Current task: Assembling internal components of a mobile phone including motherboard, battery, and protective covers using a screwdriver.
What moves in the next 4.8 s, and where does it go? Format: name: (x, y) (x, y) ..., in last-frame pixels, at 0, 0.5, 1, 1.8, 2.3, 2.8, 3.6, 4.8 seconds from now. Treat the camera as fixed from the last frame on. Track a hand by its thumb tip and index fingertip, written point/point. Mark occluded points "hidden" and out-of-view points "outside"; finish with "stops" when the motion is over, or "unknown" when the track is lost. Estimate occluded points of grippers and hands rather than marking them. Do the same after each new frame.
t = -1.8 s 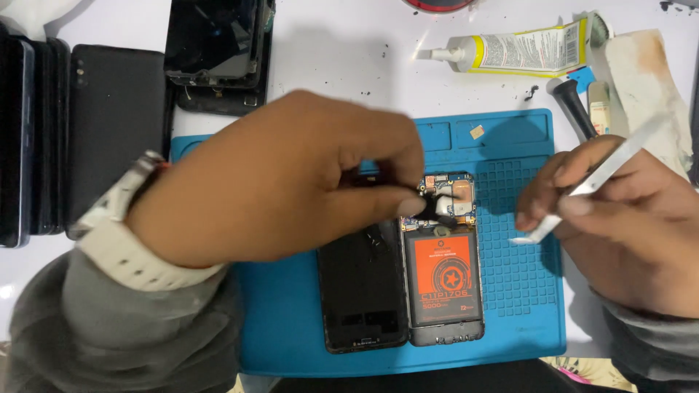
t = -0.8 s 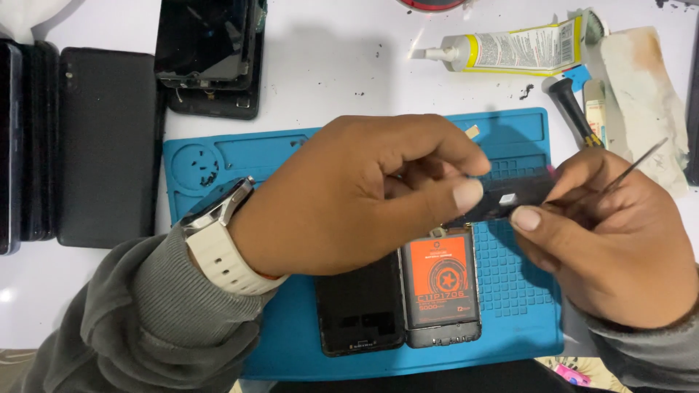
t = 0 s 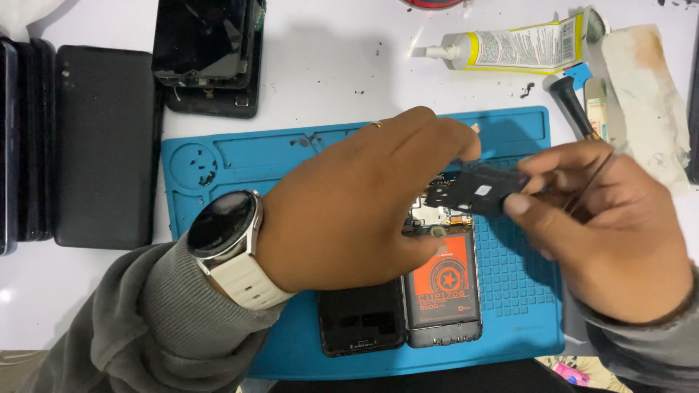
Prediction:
black plastic motherboard cover: (476, 190) (447, 202) (448, 192) (437, 203) (433, 202) (433, 202) (425, 209) (428, 210)
curved metal tweezers: (588, 186) (553, 196) (557, 185) (525, 196) (509, 201) (507, 198) (461, 229) (454, 228)
left hand: (427, 229)/(466, 162) (413, 180)/(405, 191) (413, 168)/(412, 174) (396, 191)/(395, 186) (390, 217)/(393, 192) (398, 230)/(375, 202) (399, 231)/(365, 196) (404, 226)/(387, 203)
right hand: (512, 200)/(527, 168) (487, 206)/(490, 169) (491, 189)/(497, 162) (472, 198)/(512, 229) (465, 206)/(464, 168) (463, 207)/(466, 188) (460, 228)/(432, 193) (452, 225)/(428, 188)

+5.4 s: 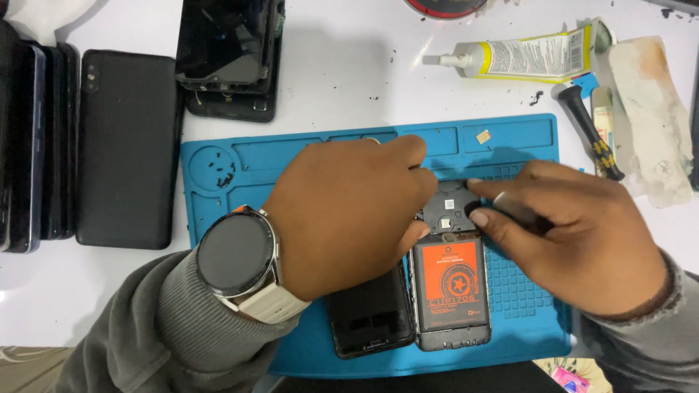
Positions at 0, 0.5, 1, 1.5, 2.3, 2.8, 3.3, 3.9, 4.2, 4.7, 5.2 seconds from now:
curved metal tweezers: (522, 213) (520, 207) (521, 189) (521, 188) (500, 184) (508, 170) stops
black and yellow screwdriver: (592, 134) (592, 134) (592, 134) (592, 134) (592, 134) (587, 120) (604, 164) (471, 263) (473, 263) (466, 276) (559, 198)
left hand: (416, 232)/(393, 213) (418, 231)/(397, 208) (422, 221)/(409, 217) (419, 226)/(415, 220) (420, 230)/(423, 214) (424, 195)/(428, 179) (361, 237)/(373, 228) (348, 200)/(347, 218) (338, 198)/(342, 219) (344, 204)/(347, 220) (399, 252)/(414, 240)
right hand: (481, 214)/(473, 184) (482, 222)/(477, 186) (484, 220)/(501, 182) (479, 229)/(490, 203) (485, 191)/(517, 197) (588, 133)/(618, 127) (588, 147)/(575, 180) (469, 278)/(506, 227) (468, 271)/(481, 232) (476, 294)/(498, 242) (575, 195)/(548, 175)

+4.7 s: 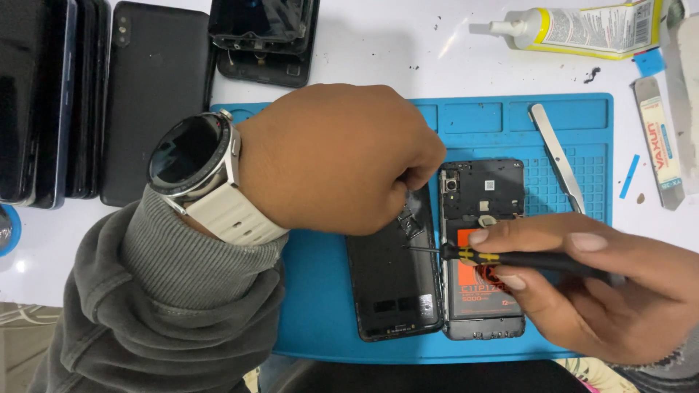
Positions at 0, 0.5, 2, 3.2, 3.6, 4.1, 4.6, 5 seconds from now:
black and yellow screwdriver: (519, 259) (633, 175) (652, 174) (625, 182) (605, 202) (598, 214) (546, 244) (534, 240)
left hand: (380, 178)/(382, 196) (442, 230)/(459, 218) (487, 203)/(487, 215) (485, 141)/(462, 147) (447, 189)/(453, 157) (450, 196)/(454, 155) stops
right hand: (519, 282)/(554, 224) (651, 175)/(613, 154) outside/(647, 151) (648, 171)/(609, 165) (592, 206)/(556, 188) (579, 226)/(573, 173) (541, 262)/(508, 206) (519, 274)/(578, 235)

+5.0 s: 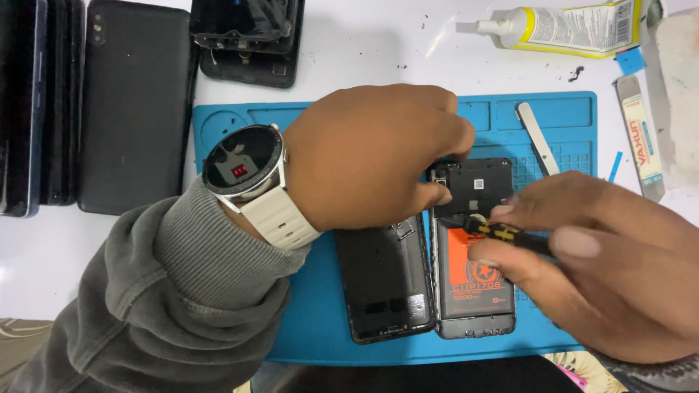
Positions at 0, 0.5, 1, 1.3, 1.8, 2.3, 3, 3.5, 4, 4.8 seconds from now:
black and yellow screwdriver: (524, 239) (532, 235) (515, 249) (517, 244) (548, 247) (519, 245) (533, 245) (625, 190) (638, 188) (630, 206)
left hand: (439, 196)/(440, 157) (441, 196)/(444, 157) (441, 196)/(447, 154) (442, 196)/(445, 156) (441, 196)/(443, 160) (444, 196)/(446, 158) (443, 194)/(446, 157) (435, 187)/(469, 182) (472, 211)/(462, 219) (463, 200)/(466, 199)
right hand: (509, 272)/(568, 234) (507, 257)/(535, 199) (523, 268)/(485, 237) (525, 278)/(548, 253) (523, 263)/(636, 172) (490, 275)/(531, 220) (502, 254)/(612, 216) (655, 167)/(576, 174) (680, 177)/(606, 166) (625, 196)/(564, 192)

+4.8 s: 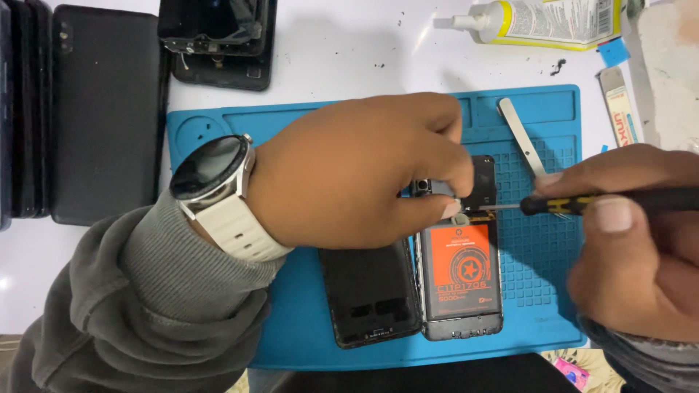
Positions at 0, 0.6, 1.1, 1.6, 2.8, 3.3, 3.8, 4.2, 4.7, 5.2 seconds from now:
black and yellow screwdriver: (612, 202) (604, 202) (570, 228) (593, 209) (595, 208) (583, 216) (591, 215) (509, 233) (533, 225) (496, 222)
left hand: (443, 201)/(446, 199) (433, 187)/(399, 206) (438, 171)/(418, 183) (426, 165)/(400, 180) (418, 168)/(407, 184) (418, 169)/(404, 183) (419, 167)/(414, 179) (419, 105)/(404, 121) (434, 117)/(436, 118) (426, 101)/(441, 105)
right hand: (606, 193)/(547, 189) (567, 205)/(538, 175) (549, 265)/(588, 201) (556, 231)/(564, 184) (598, 227)/(592, 150) (566, 229)/(530, 193) (560, 231)/(555, 182) (510, 259)/(546, 221) (532, 237)/(554, 206) (512, 246)/(536, 215)

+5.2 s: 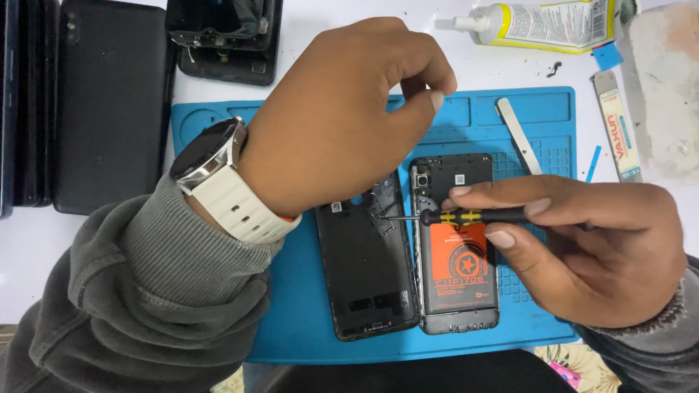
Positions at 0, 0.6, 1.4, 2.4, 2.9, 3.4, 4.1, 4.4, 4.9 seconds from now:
black and yellow screwdriver: (491, 216) (584, 198) (628, 183) (654, 183) (645, 180) (644, 177) (628, 150) (617, 147) (612, 148)
left hand: (426, 97)/(440, 102) (447, 102)/(444, 124) (465, 191)/(465, 203) (478, 171)/(448, 190) (476, 174)/(447, 186) (478, 175)/(449, 188) (438, 136)/(424, 146) (419, 130)/(408, 146) (421, 130)/(407, 148)
right hand: (507, 239)/(530, 208) (583, 199)/(541, 175) (696, 197)/(638, 157) outside/(687, 156) outside/(671, 156) outside/(666, 156) (653, 135)/(593, 131) (630, 139)/(580, 137) (608, 137)/(573, 137)

